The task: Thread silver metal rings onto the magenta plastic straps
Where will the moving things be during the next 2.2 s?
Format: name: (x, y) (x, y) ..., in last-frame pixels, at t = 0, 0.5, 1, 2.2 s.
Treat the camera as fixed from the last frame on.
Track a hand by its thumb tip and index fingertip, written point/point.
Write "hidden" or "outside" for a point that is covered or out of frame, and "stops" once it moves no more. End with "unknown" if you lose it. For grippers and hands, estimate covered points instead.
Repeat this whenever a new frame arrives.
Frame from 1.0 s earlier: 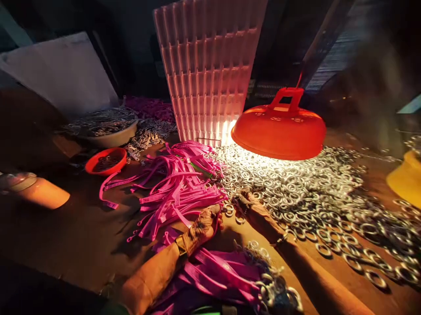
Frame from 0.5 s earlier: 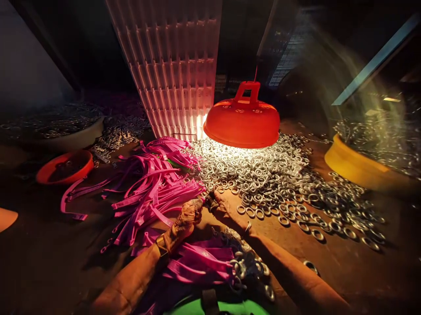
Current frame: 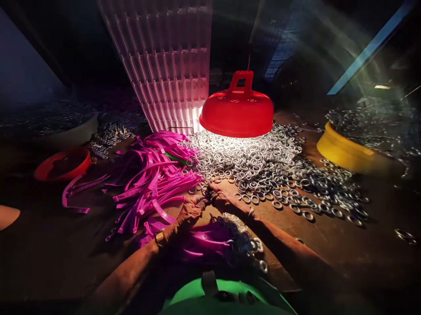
magenta plastic strap: (199, 203) (210, 205) (221, 250) (219, 237)
silver metal ring: (208, 193) (214, 206) hidden hidden
left hand: (209, 201)/(207, 207) (215, 201)/(206, 209) (226, 249)/(225, 266) (220, 231)/(217, 245)
right hand: (210, 199)/(207, 196) (212, 219)/(209, 208) (220, 268)/(218, 243) (219, 247)/(222, 234)

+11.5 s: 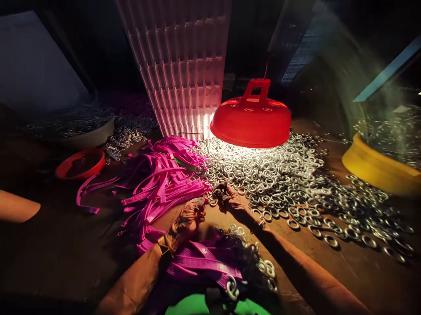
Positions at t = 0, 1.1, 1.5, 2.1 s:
magenta plastic strap: (200, 208) (204, 213) (192, 239) (222, 300)
silver metal ring: (216, 192) (216, 200) (219, 215) hidden
left hand: (205, 202)/(205, 204) (216, 211)/(212, 211) (220, 213)/(211, 220) (238, 280)/(232, 294)
right hand: (216, 193)/(215, 191) (217, 205)/(216, 205) (215, 225)/(214, 216) (229, 296)/(225, 268)

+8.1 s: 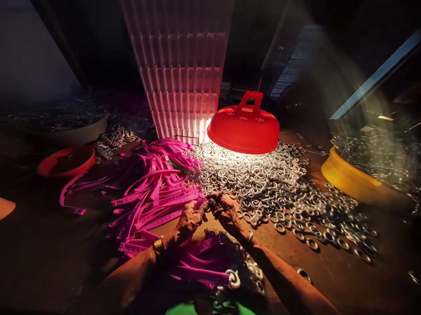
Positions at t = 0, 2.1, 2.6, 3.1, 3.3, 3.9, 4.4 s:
magenta plastic strap: hidden (197, 231) (192, 234) (179, 239) (167, 248) (210, 261) hidden
silver metal ring: hidden hidden (212, 197) (230, 267) hidden hidden hidden

